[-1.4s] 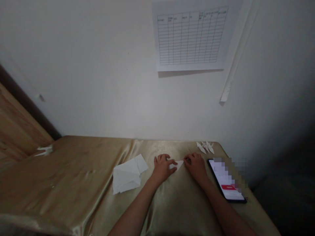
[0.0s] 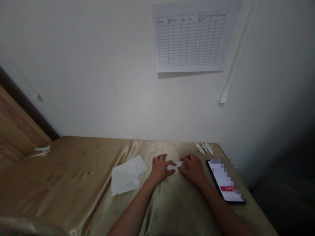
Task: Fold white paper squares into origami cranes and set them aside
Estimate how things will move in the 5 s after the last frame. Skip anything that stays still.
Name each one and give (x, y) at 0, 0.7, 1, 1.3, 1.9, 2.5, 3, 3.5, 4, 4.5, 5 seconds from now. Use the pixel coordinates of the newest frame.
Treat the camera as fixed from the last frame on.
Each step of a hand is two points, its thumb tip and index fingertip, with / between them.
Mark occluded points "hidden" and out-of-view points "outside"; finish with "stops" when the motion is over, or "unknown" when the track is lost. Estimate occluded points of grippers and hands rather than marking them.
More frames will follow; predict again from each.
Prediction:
left hand: (174, 172)/(175, 165) (175, 174)/(175, 165) (175, 174)/(175, 165) (175, 173)/(175, 165) (174, 173)/(175, 165) (173, 162)/(175, 162) (170, 164)/(170, 165) (171, 164)/(170, 165) (172, 168)/(177, 164) (175, 171)/(177, 169) (176, 170)/(177, 168)
right hand: (181, 167)/(181, 160) (184, 161)/(182, 160) (182, 165)/(182, 160) (179, 170)/(180, 160) (182, 163)/(181, 160) (182, 164)/(179, 162) (183, 163)/(183, 162) (175, 174)/(175, 162) (182, 168)/(178, 169) (184, 164)/(184, 165) (183, 162)/(184, 164)

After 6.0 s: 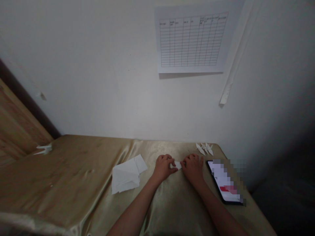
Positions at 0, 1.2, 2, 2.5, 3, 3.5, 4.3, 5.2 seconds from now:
right hand: (182, 162)/(183, 163) (185, 162)/(186, 159) (187, 160)/(186, 159) (184, 165)/(183, 160) (181, 170)/(182, 161) (181, 168)/(182, 160) (188, 161)/(183, 160) (182, 169)/(182, 161)

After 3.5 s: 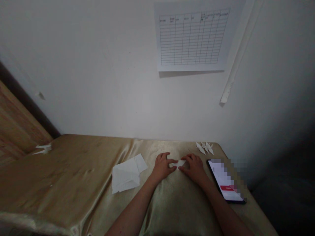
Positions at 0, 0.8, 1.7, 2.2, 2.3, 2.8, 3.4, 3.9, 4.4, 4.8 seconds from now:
right hand: (181, 167)/(182, 160) (188, 161)/(183, 160) (182, 168)/(183, 160) (181, 165)/(178, 160) (182, 164)/(179, 161) (183, 161)/(184, 161) (182, 163)/(182, 163) stops

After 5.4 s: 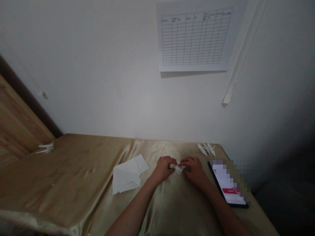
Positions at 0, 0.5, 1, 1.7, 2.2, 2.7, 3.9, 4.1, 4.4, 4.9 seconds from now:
left hand: (174, 170)/(178, 165) (174, 171)/(180, 164) (175, 170)/(180, 164) (177, 169)/(179, 163) (178, 168)/(179, 162) (179, 163)/(178, 163) (180, 173)/(177, 166) (178, 173)/(175, 170) (176, 170)/(174, 170) (176, 170)/(178, 163)

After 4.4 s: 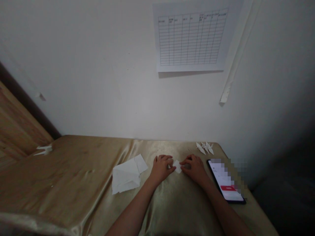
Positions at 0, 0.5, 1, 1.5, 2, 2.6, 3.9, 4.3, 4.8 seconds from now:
left hand: (175, 169)/(173, 169) (175, 169)/(177, 162) (173, 169)/(173, 169) (172, 170)/(171, 170) (174, 168)/(177, 161) (172, 171)/(170, 172) (175, 172)/(176, 170) stops

